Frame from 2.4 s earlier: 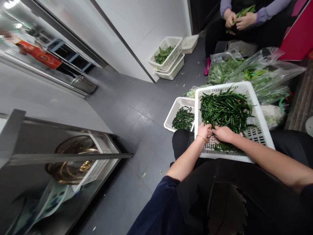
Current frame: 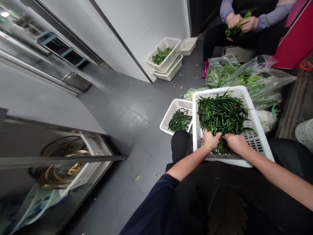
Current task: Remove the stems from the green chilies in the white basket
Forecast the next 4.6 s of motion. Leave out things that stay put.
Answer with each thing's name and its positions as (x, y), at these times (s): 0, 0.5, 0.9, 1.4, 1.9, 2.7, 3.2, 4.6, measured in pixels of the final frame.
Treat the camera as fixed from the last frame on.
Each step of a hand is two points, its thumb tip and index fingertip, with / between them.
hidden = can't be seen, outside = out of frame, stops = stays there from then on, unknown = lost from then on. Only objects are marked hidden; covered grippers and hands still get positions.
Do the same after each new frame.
handful of green chilies: (218, 139) (221, 144) (216, 141) (215, 143) (216, 142) (218, 146) (214, 141) (215, 141)
left hand: (222, 134)/(219, 138) (229, 141)/(220, 143) (222, 135)/(224, 139) (222, 132)/(221, 138) (222, 133)/(220, 136) (224, 139)/(225, 137) (219, 132)/(218, 135) (219, 135)/(220, 137)
right hand: (225, 138)/(228, 141) (225, 141)/(228, 143) (235, 132)/(238, 132) (227, 143)/(229, 148) (221, 143)/(224, 149) (221, 144)/(225, 149) unknown

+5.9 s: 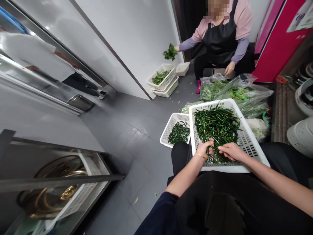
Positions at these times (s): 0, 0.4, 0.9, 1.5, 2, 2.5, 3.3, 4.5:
handful of green chilies: (211, 150) (214, 151) (178, 128) hidden hidden hidden hidden hidden
handful of green chilies: hidden hidden hidden hidden (219, 146) (204, 143) (215, 146) (205, 146)
left hand: (214, 142)/(214, 141) (219, 145)/(216, 148) (181, 123)/(177, 123) (224, 142)/(221, 147) (224, 151)/(220, 154) (209, 136)/(209, 142) (223, 145)/(218, 148) (210, 139)/(208, 141)
right hand: (218, 149)/(222, 155) (218, 159)/(222, 163) (236, 143)/(239, 143) (221, 150)/(227, 153) (221, 144)/(226, 151) (227, 153)/(230, 153) (224, 152)/(226, 158) (221, 150)/(222, 152)

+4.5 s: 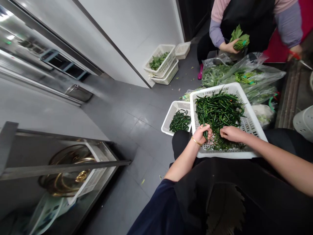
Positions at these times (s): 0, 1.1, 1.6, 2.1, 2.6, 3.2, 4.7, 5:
handful of green chilies: (205, 134) (206, 134) (208, 136) (217, 137) (214, 135) (204, 136) (212, 130) (207, 125)
left hand: (210, 127)/(208, 129) (211, 128)/(212, 129) (214, 130)/(213, 130) (226, 140)/(221, 142) (221, 141)/(217, 140) (210, 128)/(209, 131) (220, 130)/(218, 130) (215, 126)/(213, 126)
right hand: (221, 137)/(222, 139) (227, 130)/(229, 126) (224, 131)/(226, 128) (220, 134)/(223, 135) (229, 130)/(230, 132) (224, 132)/(223, 131) (219, 140)/(227, 147) (216, 136)/(223, 143)

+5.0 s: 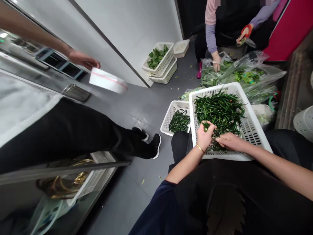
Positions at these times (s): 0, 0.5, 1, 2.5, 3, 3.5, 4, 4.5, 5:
handful of green chilies: (207, 127) (219, 138) (209, 128) (216, 135) (206, 137) (207, 138) (217, 135) (217, 132) (216, 132)
left hand: (215, 128)/(214, 128) (227, 138)/(223, 138) (215, 125)/(212, 126) (223, 135)/(220, 134) (210, 128)/(209, 127) (216, 130)/(213, 132) (225, 138)/(221, 137) (225, 136)/(220, 135) (223, 139)/(220, 136)
right hand: (217, 138)/(224, 145) (220, 154)/(229, 157) (218, 139)/(219, 145) (222, 142)/(227, 148) (227, 133)/(228, 133) (223, 132)/(225, 133) (226, 132)/(229, 133) (222, 133)/(225, 136) (231, 126)/(229, 131)

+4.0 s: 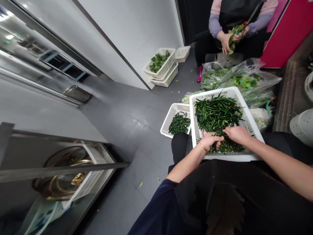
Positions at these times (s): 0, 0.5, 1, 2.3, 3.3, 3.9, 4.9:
handful of green chilies: (217, 136) (216, 134) (215, 133) (205, 137) (190, 122) hidden hidden
handful of green chilies: hidden hidden hidden hidden hidden (222, 126) (206, 132)
left hand: (224, 139)/(220, 139) (224, 137)/(219, 136) (222, 140)/(219, 137) (211, 131)/(210, 131) (196, 119)/(194, 120) (222, 128)/(221, 127) (209, 127)/(209, 129)
right hand: (225, 133)/(228, 135) (221, 134)/(224, 137) (229, 128)/(228, 133) (226, 140)/(230, 141) (226, 143)/(230, 144) (224, 123)/(226, 126) (216, 133)/(216, 131)

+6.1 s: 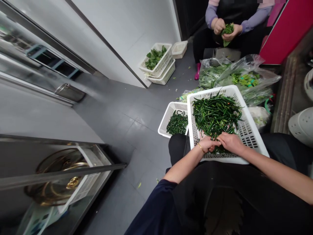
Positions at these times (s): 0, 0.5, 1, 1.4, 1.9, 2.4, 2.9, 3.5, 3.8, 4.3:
handful of green chilies: (214, 140) (209, 140) (214, 137) (217, 141) (204, 137) (206, 141) (216, 140) (207, 143) (206, 142) (203, 138)
left hand: (225, 144)/(217, 145) (215, 134)/(214, 138) (221, 140)/(217, 140) (224, 144)/(218, 144) (210, 130)/(209, 132) (214, 132)/(213, 132) (223, 142)/(220, 143) (211, 138)/(213, 137) (214, 133)/(213, 135) (210, 131)/(208, 133)
right hand: (218, 138)/(220, 142) (224, 123)/(229, 124) (220, 143)/(219, 143) (223, 139)/(222, 140) (222, 142)/(224, 144) (225, 122)/(223, 122) (221, 137)/(223, 141) (217, 131)/(222, 130) (222, 128)/(224, 131) (222, 145)/(225, 149)

